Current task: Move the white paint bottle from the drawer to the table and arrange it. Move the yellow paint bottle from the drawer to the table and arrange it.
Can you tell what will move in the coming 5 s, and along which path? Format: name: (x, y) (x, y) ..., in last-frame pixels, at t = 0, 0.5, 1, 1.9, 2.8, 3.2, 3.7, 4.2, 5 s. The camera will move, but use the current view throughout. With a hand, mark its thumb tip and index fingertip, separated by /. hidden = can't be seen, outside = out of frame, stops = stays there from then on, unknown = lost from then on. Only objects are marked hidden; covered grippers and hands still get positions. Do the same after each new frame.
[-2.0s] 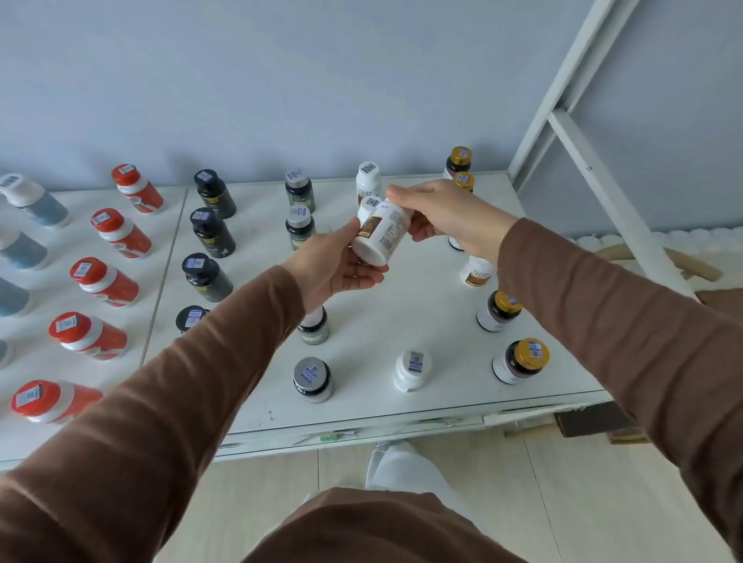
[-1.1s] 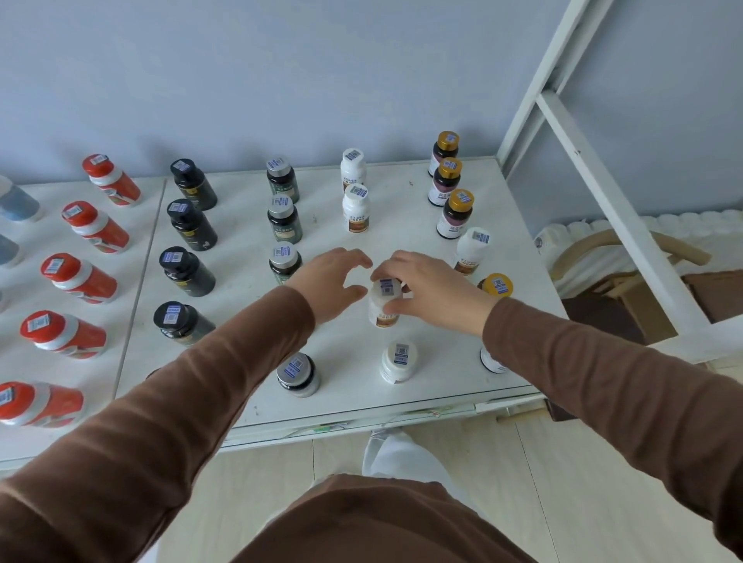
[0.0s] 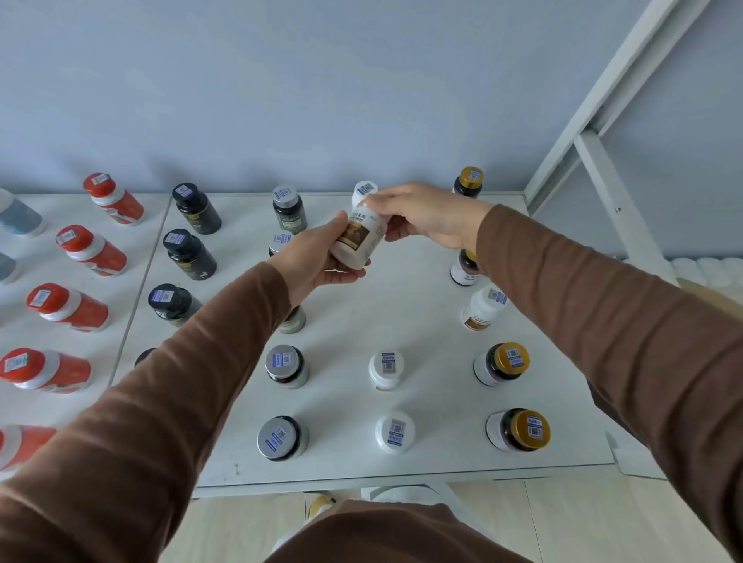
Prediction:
white bottle with brown label: (360, 236) (377, 261) (381, 308) stops
white bottle with brown label: (365, 193) (365, 193) (365, 193) (360, 205) (381, 241) (372, 254) stops
left hand: (346, 215)/(368, 241) (366, 262)/(374, 254) (356, 289)/(363, 270) (341, 209)/(340, 206) (361, 253)/(362, 234) (347, 265)/(348, 246) (417, 345)/(420, 314) (482, 462)/(481, 430) (502, 486)/(482, 450)
right hand: (367, 200)/(361, 214) (374, 239)/(371, 218) (379, 312)/(366, 287) (363, 190)/(355, 177) (373, 235)/(372, 215) (369, 262)/(364, 231) (477, 362)/(467, 338) (531, 450)/(509, 409) (558, 472)/(548, 418)

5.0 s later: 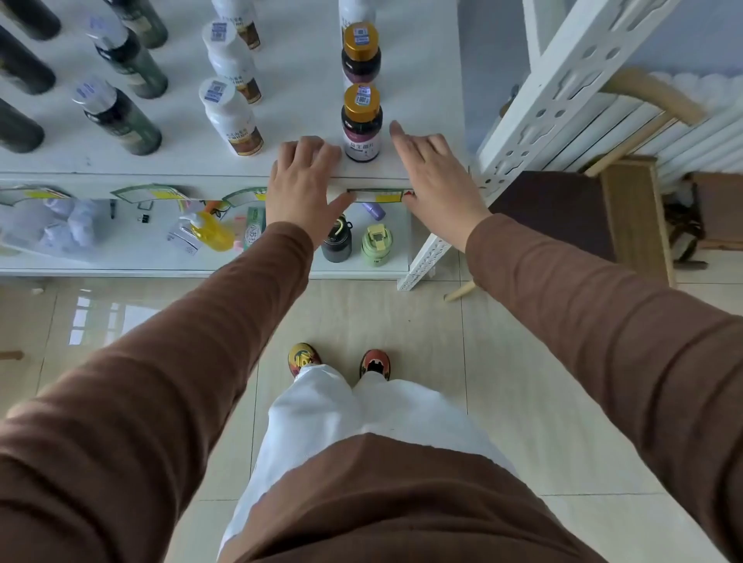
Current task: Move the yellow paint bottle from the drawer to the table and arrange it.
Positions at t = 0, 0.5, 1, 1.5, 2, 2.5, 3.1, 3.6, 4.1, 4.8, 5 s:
white bottle with brown label: (358, 12) (358, 12) (358, 12) (358, 12) (358, 12) (358, 12) (358, 12) (358, 12) (358, 12) outside outside
dark bottle with yellow cap: (362, 122) (362, 122) (359, 113) (365, 106) (359, 119) stops
dark bottle with yellow cap: (361, 53) (361, 53) (361, 53) (361, 53) (361, 53) (357, 66) outside (360, 38) (356, 55) stops
left hand: (351, 196)/(335, 161) (348, 190)/(335, 155) (330, 121)/(348, 132) (342, 116)/(351, 116) (317, 124)/(320, 100) (313, 30)/(323, 15) outside/(335, 6) (325, 38)/(339, 20) outside outside outside
right hand: (414, 194)/(401, 126) (391, 186)/(405, 102) (358, 77)/(356, 69) (360, 70)/(358, 50) (350, 122)/(341, 82) (369, 53)/(343, 25) outside (348, 27)/outside outside outside outside

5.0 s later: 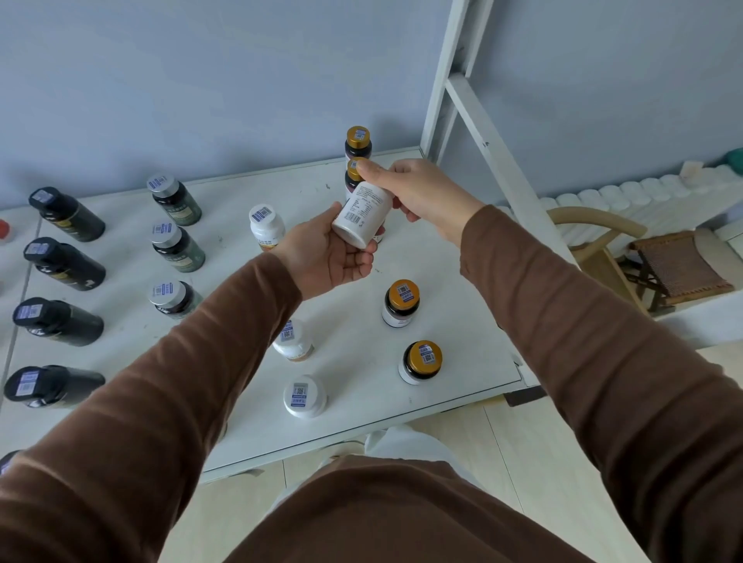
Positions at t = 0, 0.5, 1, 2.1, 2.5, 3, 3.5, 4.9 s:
white bottle with brown label: (363, 214) (380, 232) (384, 248) stops
dark bottle with yellow cap: (370, 214) (370, 214) (370, 214) (351, 168) (359, 176) (371, 195) stops
dark bottle with yellow cap: (353, 175) (353, 175) (353, 175) (353, 175) (353, 175) (353, 175) (356, 180) (360, 150)
left hand: (338, 204)/(379, 228) (373, 249)/(369, 228) (354, 248)/(354, 232) (329, 162)/(362, 188) (347, 182)/(357, 180) (336, 205)/(336, 193) (329, 187)/(328, 174) (329, 169)/(327, 154)
right hand: (357, 158)/(387, 188) (379, 229)/(375, 203) (377, 253)/(373, 226) (358, 121)/(371, 150) (352, 144)/(353, 139) (368, 198)/(364, 176) (353, 172)/(354, 150) (355, 144)/(355, 128)

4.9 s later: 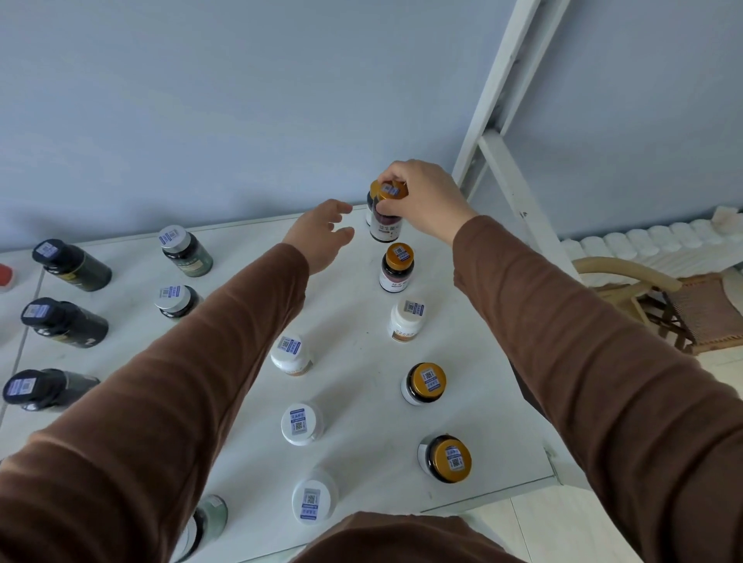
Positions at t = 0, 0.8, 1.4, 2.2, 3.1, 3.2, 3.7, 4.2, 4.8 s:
white bottle with brown label: (406, 319) (406, 319) (406, 319) (406, 319) (407, 320) (393, 303) (284, 236) stops
dark bottle with yellow cap: (396, 267) (396, 267) (396, 267) (396, 267) (396, 267) (396, 267) (396, 267) (396, 267) (403, 282)
dark bottle with yellow cap: (385, 212) (383, 232) stops
dark bottle with yellow cap: (380, 198) (380, 198) (359, 186) (372, 185) (377, 202) stops
left hand: (352, 229)/(350, 211) (329, 220)/(333, 213) (327, 190)/(328, 188) (333, 200)/(328, 185) (361, 286)/(368, 274) (347, 280)/(357, 268) (247, 246)/(248, 233) (268, 245)/(269, 230) (360, 282)/(359, 268)
right hand: (381, 205)/(381, 187) (391, 176)/(401, 173) (364, 157)/(369, 161) (368, 182)/(370, 162) (406, 320)/(395, 293) (390, 300)/(384, 272) (285, 228)/(280, 211) (308, 211)/(303, 192) (404, 282)/(394, 259)

